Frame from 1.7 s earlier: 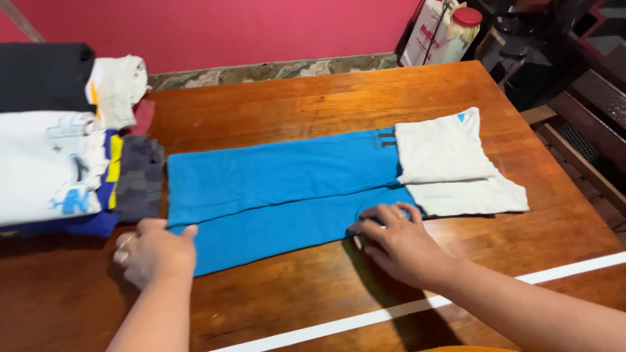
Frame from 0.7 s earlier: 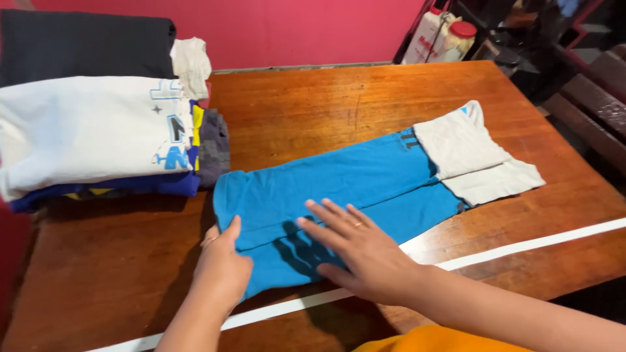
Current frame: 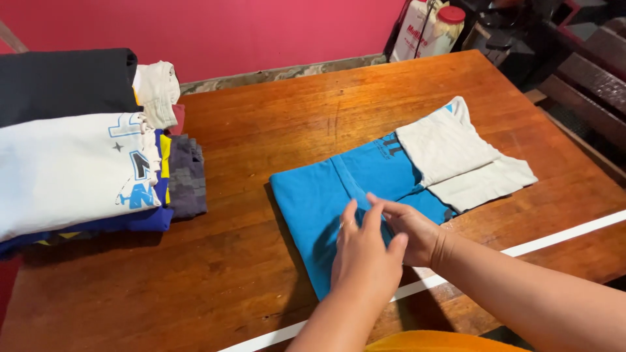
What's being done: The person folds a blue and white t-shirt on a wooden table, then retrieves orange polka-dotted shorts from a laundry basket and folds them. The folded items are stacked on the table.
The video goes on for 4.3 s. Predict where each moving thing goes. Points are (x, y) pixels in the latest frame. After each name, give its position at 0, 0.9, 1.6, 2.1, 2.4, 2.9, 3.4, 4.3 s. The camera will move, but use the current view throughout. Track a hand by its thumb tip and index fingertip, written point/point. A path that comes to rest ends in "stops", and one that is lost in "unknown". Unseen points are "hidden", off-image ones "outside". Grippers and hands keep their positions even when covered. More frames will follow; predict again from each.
blue and white t-shirt: (391, 181) (381, 198) (378, 197) (381, 200) (379, 201) (423, 172) (439, 174) (398, 201)
left hand: (403, 241)/(378, 209) (276, 179)/(275, 186) (280, 176)/(263, 159) (281, 201)/(277, 170) (289, 211)/(272, 185) (363, 146)/(343, 119) (371, 141)/(364, 118) (359, 202)/(341, 183)
right hand: (374, 200)/(361, 204) (328, 297)/(310, 285) (331, 280)/(317, 235) (324, 319)/(300, 277) (326, 306)/(327, 300) (423, 216)/(429, 212) (470, 197)/(490, 179) (448, 204)/(454, 197)

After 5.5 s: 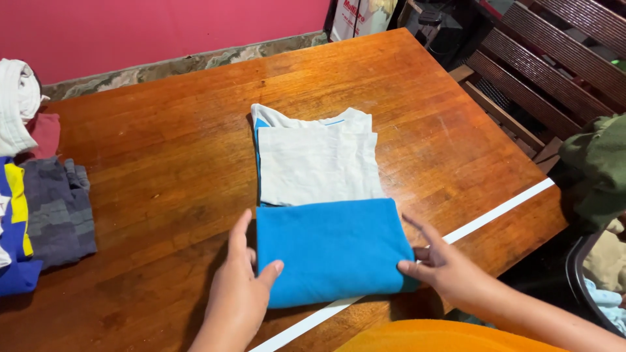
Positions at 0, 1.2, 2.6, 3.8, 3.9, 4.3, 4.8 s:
blue and white t-shirt: (328, 213) (328, 228) (320, 200) (347, 220) (340, 206) (330, 202) (321, 203)
left hand: (276, 264)/(241, 208) (290, 318)/(264, 249) (274, 232)/(248, 195) (288, 235)/(309, 203) (293, 189)/(289, 158) (275, 197)/(244, 151) (316, 204)/(295, 174)
right hand: (402, 265)/(401, 215) (397, 331)/(383, 265) (388, 218)/(384, 192) (413, 209)/(398, 200) (400, 172)/(392, 149) (374, 184)/(389, 149) (339, 204)/(337, 171)

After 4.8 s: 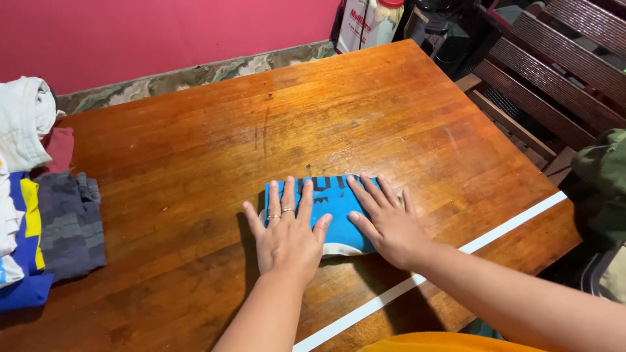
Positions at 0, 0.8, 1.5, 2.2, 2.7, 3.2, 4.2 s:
blue and white t-shirt: (333, 213) (312, 245) outside outside outside stops
left hand: (327, 215)/(307, 184) (273, 259)/(244, 254) outside outside outside (308, 325)/(300, 305) outside
right hand: (352, 215)/(349, 181) (353, 243)/(365, 236) outside outside (85, 285)/(46, 258) (279, 339)/(262, 330) outside

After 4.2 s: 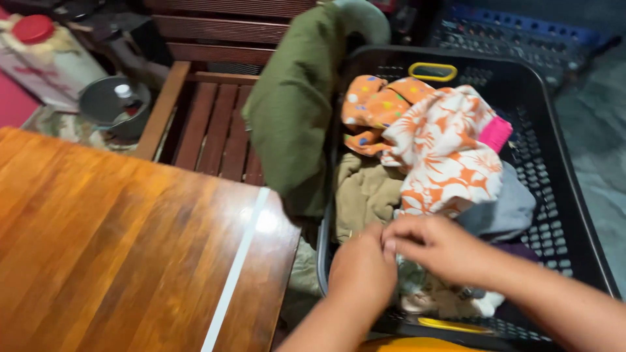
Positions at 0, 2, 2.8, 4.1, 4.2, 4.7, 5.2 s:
orange polka-dotted shorts: (379, 110) (245, 294) hidden hidden hidden hidden hidden
left hand: (386, 249)/(383, 245) (172, 253)/(174, 247) unknown
right hand: (393, 247)/(386, 253) (333, 238)/(231, 206) outside unknown

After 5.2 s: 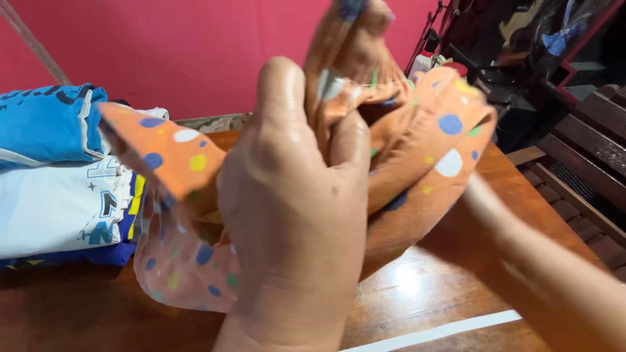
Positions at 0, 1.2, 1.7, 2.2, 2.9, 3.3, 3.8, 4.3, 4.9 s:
orange polka-dotted shorts: (377, 176) (333, 249) (306, 240) (378, 229) (354, 279) (359, 287) (376, 159) (318, 227) (324, 253)
left hand: (329, 116)/(318, 117) (277, 222)/(247, 195) (355, 284)/(353, 265) (331, 115)/(344, 116) (301, 234)/(320, 238) (325, 240)/(288, 226) (252, 82)/(259, 80) (261, 290)/(266, 288) (312, 340)/(306, 338)
right hand: (444, 126)/(445, 109) (385, 200)/(387, 196) (368, 257)/(367, 255) (392, 191)/(378, 168) (427, 257)/(410, 262) (378, 251)/(384, 232) (459, 100)/(470, 64) (429, 260)/(418, 257) (435, 262)/(427, 265)

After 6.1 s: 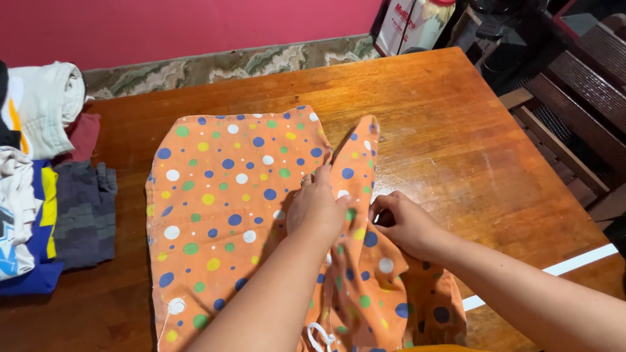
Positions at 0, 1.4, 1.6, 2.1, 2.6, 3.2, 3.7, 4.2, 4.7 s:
orange polka-dotted shorts: (284, 235) (301, 219) (302, 227) (309, 218) (309, 218) (305, 226) (305, 226) (318, 218) (286, 222)
left hand: (346, 197)/(326, 173) (369, 309)/(367, 267) (373, 332)/(368, 275) (302, 311)/(279, 270) (230, 292)/(211, 262) (211, 278)/(234, 271) (240, 305)/(243, 288) (178, 174)/(176, 170) (202, 196)/(155, 147)
right hand: (368, 228)/(371, 219) (372, 283)/(360, 241) (391, 277)/(388, 232) (408, 242)/(403, 199) (344, 288)/(326, 251) (278, 330)/(280, 329) outside/(263, 329) (320, 340)/(289, 329) (295, 347)/(282, 292)

